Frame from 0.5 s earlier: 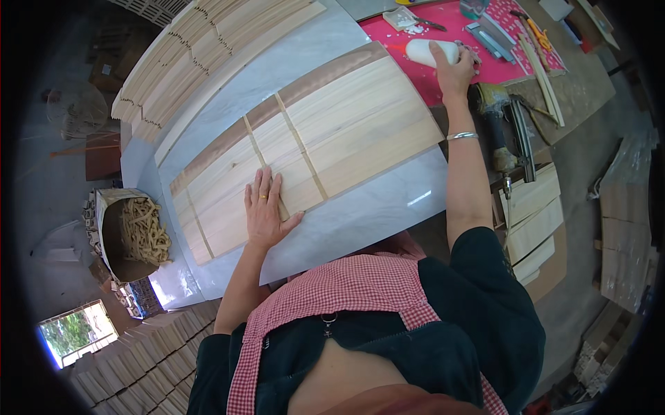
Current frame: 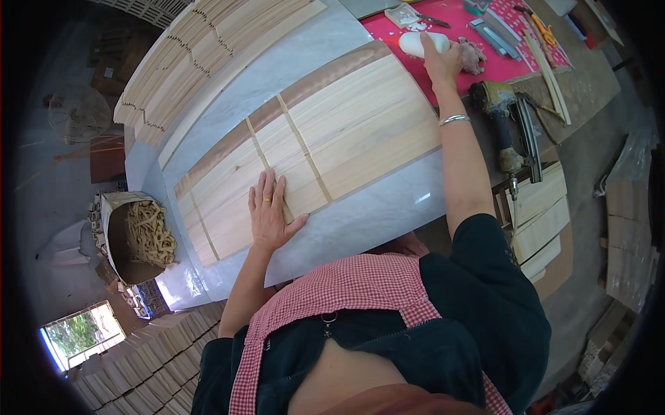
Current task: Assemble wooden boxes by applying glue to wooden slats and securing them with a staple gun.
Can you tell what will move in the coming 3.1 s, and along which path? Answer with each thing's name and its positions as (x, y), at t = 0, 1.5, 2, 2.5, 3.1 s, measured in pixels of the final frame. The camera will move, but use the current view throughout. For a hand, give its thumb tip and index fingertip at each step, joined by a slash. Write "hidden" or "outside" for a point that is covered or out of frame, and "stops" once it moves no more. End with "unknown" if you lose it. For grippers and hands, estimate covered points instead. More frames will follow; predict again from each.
white glue bottle with red nozzle: (423, 44) (475, 102) (494, 135) (354, 91) (321, 94)
right hand: (424, 35)/(443, 43) (479, 94)/(494, 97) (500, 125)/(512, 128) (352, 86)/(375, 84) (315, 89)/(343, 83)

